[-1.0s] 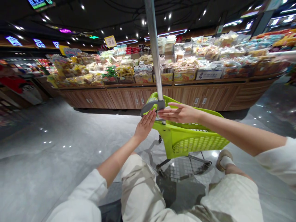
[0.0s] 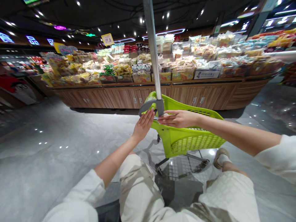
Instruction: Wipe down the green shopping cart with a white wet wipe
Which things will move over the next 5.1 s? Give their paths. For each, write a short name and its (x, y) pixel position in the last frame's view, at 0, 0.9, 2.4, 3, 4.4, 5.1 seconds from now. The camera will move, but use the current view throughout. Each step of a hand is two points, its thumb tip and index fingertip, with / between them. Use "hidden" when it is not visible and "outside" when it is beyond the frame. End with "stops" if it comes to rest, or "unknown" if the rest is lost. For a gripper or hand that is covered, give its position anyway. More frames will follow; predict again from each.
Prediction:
white wet wipe: (162, 117) (161, 112) (155, 96) (163, 115) (164, 115) (158, 98)
right hand: (168, 121)/(159, 122) (168, 118)/(156, 119) (167, 105)/(154, 104) (168, 121)/(157, 121) (169, 122)/(158, 123) (169, 106)/(158, 104)

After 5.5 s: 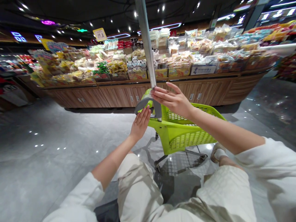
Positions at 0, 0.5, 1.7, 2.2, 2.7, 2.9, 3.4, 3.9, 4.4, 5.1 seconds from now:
white wet wipe: (152, 93) (150, 101) (140, 99) (146, 96) (146, 99) (148, 98) (148, 98) (139, 104) (149, 98) (140, 106)
left hand: (144, 120)/(150, 111) (144, 120)/(150, 111) (139, 121)/(140, 111) (139, 122)/(139, 112) (140, 121)/(140, 111) stops
right hand: (163, 104)/(150, 100) (162, 111)/(149, 109) (150, 110)/(135, 107) (156, 107)/(143, 99) (156, 110)/(144, 102) (157, 110)/(146, 100) (158, 110)/(147, 101) (146, 115)/(134, 111) (156, 112)/(146, 102) (147, 118)/(137, 111)

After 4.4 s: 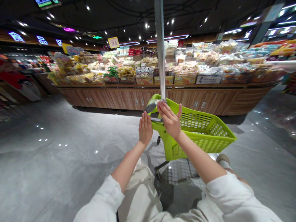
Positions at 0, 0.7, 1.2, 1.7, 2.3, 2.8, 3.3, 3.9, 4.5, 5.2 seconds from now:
white wet wipe: (158, 103) (149, 109) (171, 126) (184, 128) (178, 134) (182, 135) (192, 134) (186, 133) (178, 131) (183, 134)
left hand: (147, 124)/(149, 114) (148, 124)/(149, 114) (148, 124)/(149, 113) (174, 136)/(180, 125) (175, 141)/(176, 129) (173, 141)/(174, 129) (170, 135)/(172, 125) stops
right hand: (163, 116)/(155, 106) (155, 121)/(146, 114) (178, 139)/(171, 127) (189, 138)/(183, 128) (184, 143)/(177, 131) (186, 144)/(181, 132) (196, 143)/(191, 131) (192, 144)/(187, 130) (185, 143)/(178, 129) (190, 145)/(184, 130)

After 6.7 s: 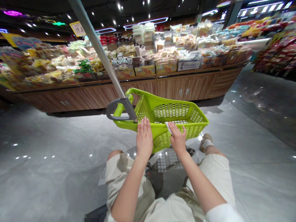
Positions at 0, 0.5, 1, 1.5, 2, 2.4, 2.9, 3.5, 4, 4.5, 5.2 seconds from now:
white wet wipe: (167, 126) (168, 125) (154, 125) (151, 124) (154, 125) (170, 126) (157, 125) (155, 126) (151, 124) (162, 126) (154, 125)
right hand: (175, 136)/(168, 123) (174, 135)/(168, 123) (161, 135)/(153, 122) (157, 135)/(149, 121) (161, 135)/(154, 121) (176, 136)/(169, 122) (166, 135)/(157, 122) (162, 136)/(153, 123) (157, 135)/(148, 122) (167, 135)/(160, 122) (161, 135)/(153, 121)

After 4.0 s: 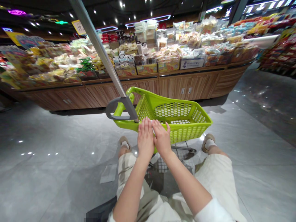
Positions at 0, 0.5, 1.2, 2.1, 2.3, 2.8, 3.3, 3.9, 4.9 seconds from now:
white wet wipe: (153, 123) (164, 125) (156, 125) (162, 126) (170, 126) (169, 126) (154, 125) (153, 123) (171, 126)
right hand: (159, 135)/(150, 121) (170, 135)/(163, 121) (164, 135)/(156, 120) (170, 135)/(161, 122) (176, 136)/(170, 122) (176, 135)/(169, 122) (162, 135)/(153, 121) (158, 134)/(150, 121) (177, 136)/(170, 122)

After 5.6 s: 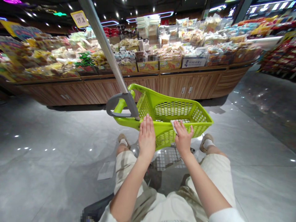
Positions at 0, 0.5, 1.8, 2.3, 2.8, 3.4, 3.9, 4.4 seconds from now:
white wet wipe: (173, 125) (165, 125) (157, 124) (156, 123) (174, 125) (173, 125) (163, 125) (154, 122)
right hand: (178, 135)/(172, 121) (174, 135)/(166, 121) (165, 135)/(157, 121) (164, 134)/(156, 120) (178, 134)/(173, 121) (179, 135)/(173, 122) (171, 135)/(163, 121) (159, 134)/(151, 120)

